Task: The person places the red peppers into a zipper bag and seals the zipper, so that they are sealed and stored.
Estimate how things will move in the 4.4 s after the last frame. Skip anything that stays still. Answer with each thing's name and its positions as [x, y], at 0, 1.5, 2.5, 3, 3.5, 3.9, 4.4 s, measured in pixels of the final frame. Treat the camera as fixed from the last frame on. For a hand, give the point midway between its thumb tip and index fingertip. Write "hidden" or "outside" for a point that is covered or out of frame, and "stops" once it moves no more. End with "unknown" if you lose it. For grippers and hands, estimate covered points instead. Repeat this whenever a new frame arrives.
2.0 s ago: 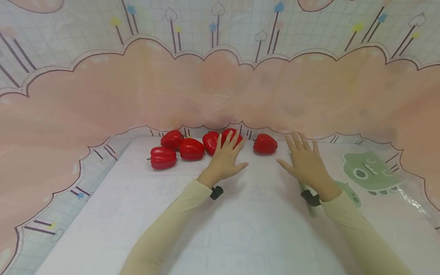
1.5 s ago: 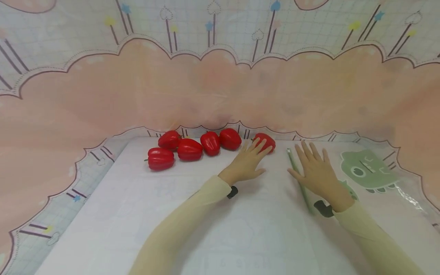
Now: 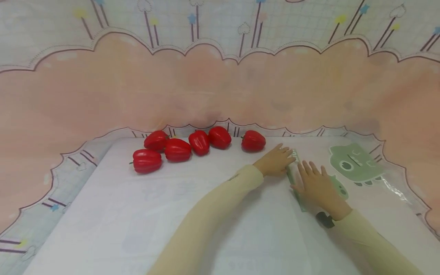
clear zipper bag with green cartoon print: [340, 174] [337, 174] [333, 173] [329, 171] [329, 173] [328, 173] [324, 179]
left hand: [287, 165] [291, 163] [292, 155] [286, 148] [286, 150] [283, 149] [271, 146]
right hand: [290, 175] [298, 182] [298, 170] [304, 168] [299, 167] stops

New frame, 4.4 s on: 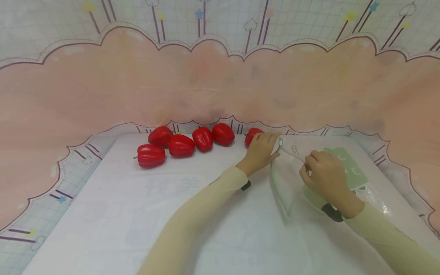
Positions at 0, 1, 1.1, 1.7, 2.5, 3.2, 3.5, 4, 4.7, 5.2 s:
left hand: [275, 144] [264, 168] [265, 171] [268, 170] [265, 169] [263, 168] [261, 168] [266, 173] [255, 161] [247, 146]
right hand: [304, 166] [301, 164] [302, 165] [304, 165] [304, 170] [304, 181] [303, 169] [302, 167] [306, 165] [310, 165]

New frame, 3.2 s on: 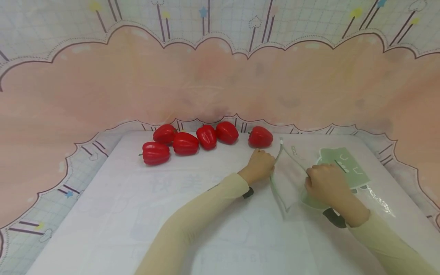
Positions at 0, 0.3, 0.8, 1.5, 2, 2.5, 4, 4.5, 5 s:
left hand: [267, 167] [264, 167] [270, 171] [258, 159] [251, 144] [250, 132] [254, 135] [255, 136] [258, 138]
right hand: [308, 180] [307, 167] [306, 165] [310, 164] [314, 164] stops

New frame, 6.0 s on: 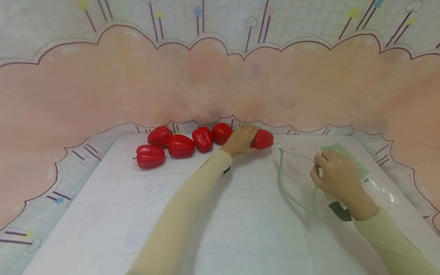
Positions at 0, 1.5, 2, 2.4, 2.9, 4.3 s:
red bell pepper: [261, 140] [275, 160] [286, 171] [288, 176] [285, 179] [297, 183]
left hand: [254, 140] [264, 159] [275, 169] [279, 173] [277, 176] [280, 180]

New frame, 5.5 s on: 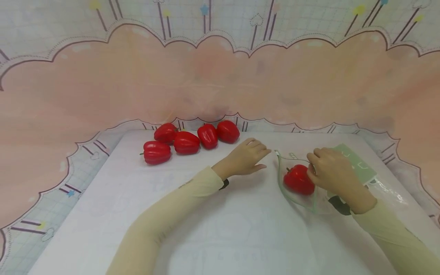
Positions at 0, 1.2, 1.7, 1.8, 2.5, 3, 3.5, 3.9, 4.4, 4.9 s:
left hand: [264, 159] [224, 136] [231, 137] [232, 138] [229, 140] [225, 136] [221, 134] [221, 134] [223, 132] [225, 134]

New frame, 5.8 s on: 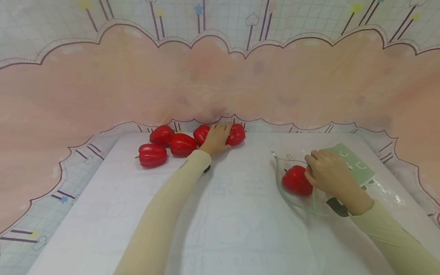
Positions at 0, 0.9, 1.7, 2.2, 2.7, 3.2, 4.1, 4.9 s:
red bell pepper: [298, 180] [298, 180] [298, 180] [298, 180] [298, 180] [298, 180] [298, 180] [308, 179]
red bell pepper: hidden [236, 136] [241, 137] [244, 141] [249, 149] [260, 164] [279, 183] [284, 178]

